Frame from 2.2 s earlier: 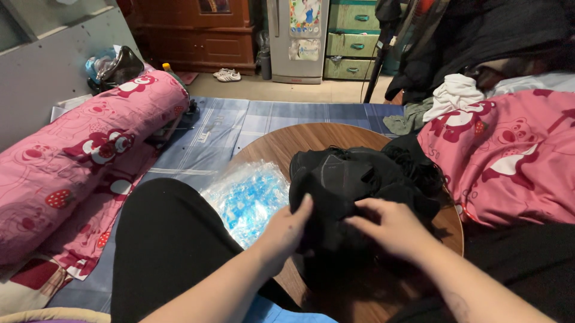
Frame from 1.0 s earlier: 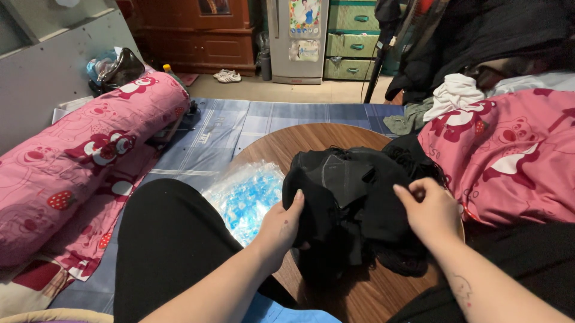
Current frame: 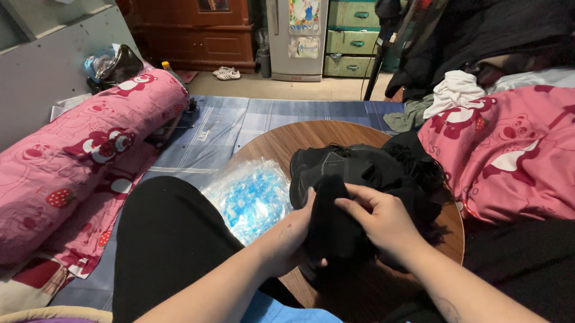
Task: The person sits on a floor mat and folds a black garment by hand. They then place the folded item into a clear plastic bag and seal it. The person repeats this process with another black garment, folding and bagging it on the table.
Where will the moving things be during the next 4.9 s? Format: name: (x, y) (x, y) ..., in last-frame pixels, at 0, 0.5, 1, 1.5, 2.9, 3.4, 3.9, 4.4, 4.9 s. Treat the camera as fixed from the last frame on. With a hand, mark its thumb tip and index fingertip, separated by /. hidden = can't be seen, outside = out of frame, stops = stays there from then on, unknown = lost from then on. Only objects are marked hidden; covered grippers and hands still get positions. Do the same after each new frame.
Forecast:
black padded garment: (332, 223) (330, 220) (333, 222) (329, 223) (337, 213) (344, 212) stops
left hand: (315, 185)/(342, 223) (338, 208)/(343, 222) (339, 217)/(337, 227) (336, 219)/(338, 225) (309, 179)/(313, 203) (310, 176)/(313, 197) (306, 185)/(316, 203) stops
right hand: (339, 203)/(335, 187) (339, 203)/(340, 191) (337, 204)/(341, 193) (337, 206)/(335, 189) (359, 214)/(374, 190) (375, 237)/(402, 197) (380, 223)/(417, 191) (394, 204)/(410, 192) (407, 181)/(417, 180)

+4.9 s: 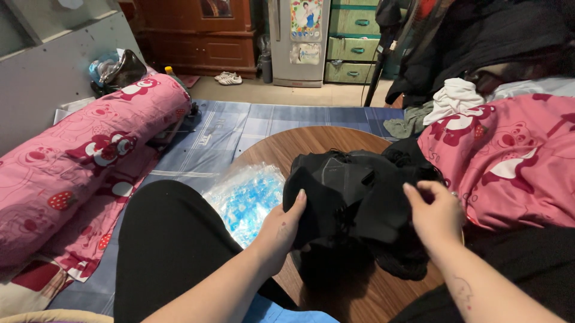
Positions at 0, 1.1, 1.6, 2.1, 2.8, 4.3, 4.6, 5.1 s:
black padded garment: (346, 214) (334, 224) (333, 225) (332, 225) (332, 232) (343, 220) (342, 219) (347, 209)
left hand: (304, 189)/(317, 210) (312, 187)/(340, 231) (307, 186)/(341, 214) (334, 213)/(336, 225) (334, 216)/(337, 237) (299, 188)/(302, 217) (297, 190)/(302, 218) (300, 192)/(310, 217)
right hand: (407, 187)/(416, 186) (340, 204)/(340, 194) (340, 205)/(341, 192) (344, 202)/(342, 190) (341, 206)/(330, 185) (387, 209)/(409, 197) (381, 212)/(398, 206) (392, 179)/(394, 192)

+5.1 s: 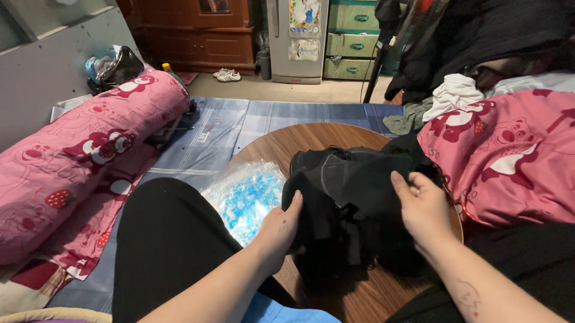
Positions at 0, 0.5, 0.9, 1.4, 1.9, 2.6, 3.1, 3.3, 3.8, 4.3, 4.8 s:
black padded garment: (346, 206) (337, 224) (333, 223) (331, 223) (332, 224) (330, 224) (332, 213) (330, 217) (345, 232) (357, 218) (357, 217)
left hand: (299, 189)/(309, 214) (323, 192)/(330, 226) (301, 185)/(336, 221) (300, 184)/(340, 219) (331, 210)/(337, 222) (335, 211)/(340, 225) (313, 192)/(318, 209) (319, 196)/(320, 213) (338, 234)/(319, 241) (268, 223)/(260, 219) (274, 232)/(259, 229)
right hand: (392, 176)/(394, 189) (341, 207)/(341, 190) (341, 205)/(343, 189) (338, 205)/(341, 191) (343, 200)/(342, 187) (341, 210)/(340, 193) (359, 216)/(353, 196) (356, 221)/(349, 198) (345, 207)/(343, 206) (359, 197)/(361, 203) (360, 199)/(361, 203)

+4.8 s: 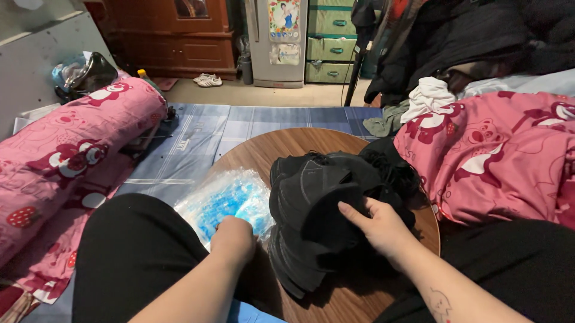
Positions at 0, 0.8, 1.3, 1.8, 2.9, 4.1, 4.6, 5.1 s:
black padded garment: (334, 222) (329, 221) (330, 221) (329, 224) (329, 226) (318, 245) (335, 219) (344, 219)
clear plastic bag: hidden hidden hidden (225, 206) (226, 207) (290, 206) (301, 205) (304, 211)
left hand: (255, 240)/(240, 238) (257, 243)/(250, 242) (250, 237)/(252, 234) (255, 231)/(251, 224) (251, 225)/(246, 225) (302, 242)/(302, 243) (288, 215)/(283, 233) (285, 201)/(299, 212)
right hand: (336, 204)/(338, 207) (328, 206)/(331, 210) (328, 208)/(331, 211) (329, 211)/(330, 211) (330, 213)/(331, 213) (325, 214)/(319, 225) (346, 194)/(334, 205) (348, 194)/(334, 205)

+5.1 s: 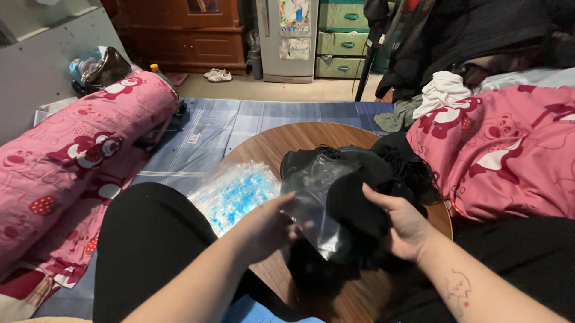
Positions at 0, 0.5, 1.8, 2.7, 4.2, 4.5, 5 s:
black padded garment: (357, 214) (347, 225) (326, 239) (339, 240) (346, 238) (348, 241) (334, 233)
clear plastic bag: (316, 205) (304, 221) (310, 194) (312, 190) (312, 201) (310, 207) (316, 216)
left hand: (298, 194)/(311, 205) (267, 187)/(285, 192) (306, 202)/(320, 203) (322, 218)/(336, 204) (339, 222)/(349, 205) (347, 229)/(354, 217) (363, 245)/(373, 239)
right hand: (361, 189)/(346, 200) (345, 204)/(344, 213) (322, 233)/(318, 218) (342, 209)/(335, 209) (343, 205)/(343, 202) (339, 216)/(330, 209) (337, 210)/(337, 214)

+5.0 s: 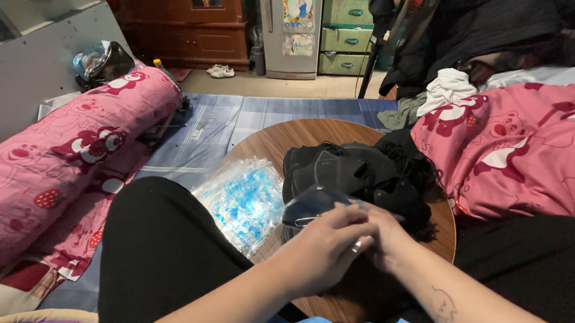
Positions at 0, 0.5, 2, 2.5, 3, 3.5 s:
black padded garment: (337, 229) (333, 213) (329, 184) (328, 204) (339, 218) (337, 216)
clear plastic bag: (319, 211) (336, 208) (324, 180) (333, 199) (337, 210) (333, 209)
left hand: (367, 240)/(376, 234) (388, 253)/(391, 243) (286, 175)/(287, 178) (320, 205)/(321, 191) (331, 214)/(317, 224) (315, 197)/(313, 210)
right hand: (340, 206)/(340, 209) (352, 196)/(356, 200) (365, 197)/(365, 215) (344, 197)/(337, 197) (347, 200)/(341, 202) (373, 189)/(368, 197)

